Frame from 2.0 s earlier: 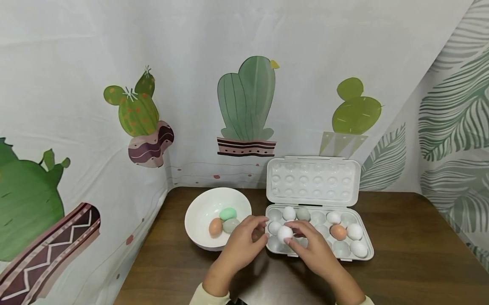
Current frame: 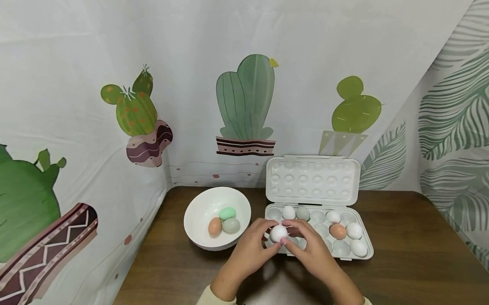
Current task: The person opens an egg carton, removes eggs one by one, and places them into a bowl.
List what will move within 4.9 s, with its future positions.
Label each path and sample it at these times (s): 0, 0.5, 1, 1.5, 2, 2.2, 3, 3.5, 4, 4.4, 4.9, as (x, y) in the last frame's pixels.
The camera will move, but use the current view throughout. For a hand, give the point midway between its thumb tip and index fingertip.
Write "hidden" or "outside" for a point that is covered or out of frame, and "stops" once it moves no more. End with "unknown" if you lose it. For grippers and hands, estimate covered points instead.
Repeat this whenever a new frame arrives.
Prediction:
white egg: (279, 234) (269, 226) (255, 219) (243, 216) (226, 219) (225, 223) (222, 227) (224, 230) stops
left hand: (274, 232) (264, 226) (250, 218) (240, 214) (222, 218) (221, 221) (218, 227) (219, 230) stops

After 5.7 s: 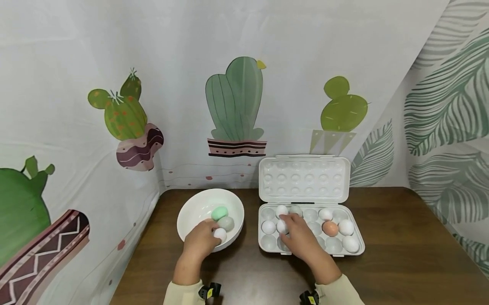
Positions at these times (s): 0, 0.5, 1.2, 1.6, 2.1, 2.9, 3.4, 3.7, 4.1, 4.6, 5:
white egg: (283, 226) (282, 226) (284, 224) (281, 220) (275, 219) (270, 222) (267, 225) (266, 225) (264, 225) (257, 221) (248, 217)
left hand: (214, 235) (214, 236) (212, 226) (218, 214) (234, 213) (251, 222) (260, 227) (260, 226) (260, 226) (252, 221) (244, 217)
right hand: (276, 224) (277, 224) (278, 222) (275, 219) (269, 219) (265, 220) (262, 223) (262, 223) (261, 224) (265, 219) (265, 219)

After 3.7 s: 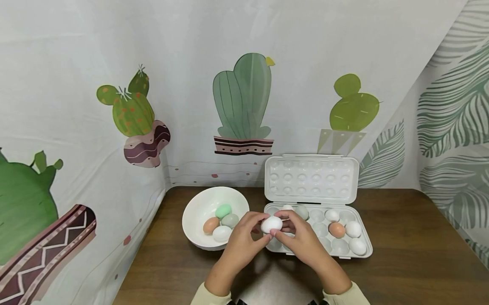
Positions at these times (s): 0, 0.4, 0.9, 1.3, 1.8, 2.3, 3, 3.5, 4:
white egg: (271, 225) (270, 225) (263, 220) (254, 216) (246, 214) (238, 211) (232, 215) (234, 219) (235, 222)
left hand: (266, 226) (265, 225) (258, 220) (250, 216) (242, 212) (235, 211) (228, 213) (229, 218) (231, 221)

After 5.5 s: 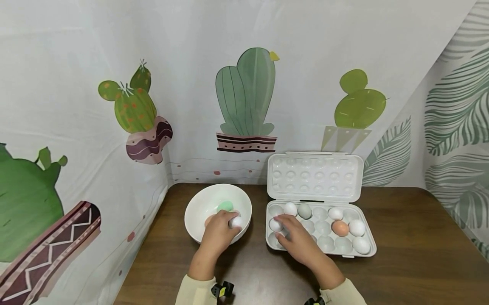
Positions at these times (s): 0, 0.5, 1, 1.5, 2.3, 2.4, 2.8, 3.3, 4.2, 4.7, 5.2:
left hand: (234, 221) (232, 221) (231, 220) (229, 221) (230, 218) (230, 218) (230, 215) (239, 213) (257, 218) (262, 221) (264, 222)

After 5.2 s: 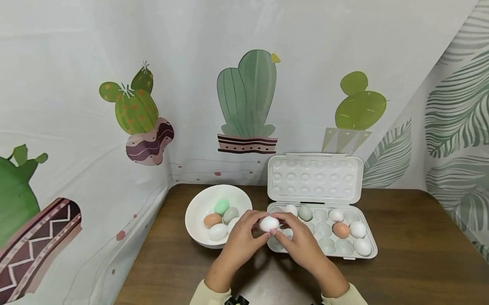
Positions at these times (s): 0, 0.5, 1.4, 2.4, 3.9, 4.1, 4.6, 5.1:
white egg: (269, 224) (267, 223) (252, 216) (233, 216) (224, 229) stops
left hand: (265, 223) (263, 223) (247, 216) (231, 215) (220, 229) (219, 230) (220, 232) (222, 234)
right hand: (265, 223) (266, 223) (275, 217) (289, 210) (291, 212) stops

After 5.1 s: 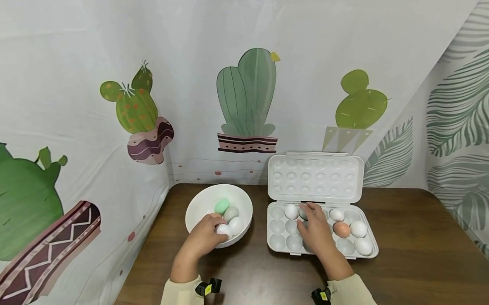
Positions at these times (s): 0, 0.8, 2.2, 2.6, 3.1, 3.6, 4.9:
left hand: (222, 233) (225, 232) (224, 227) (224, 225) (218, 217) (223, 212) (234, 211)

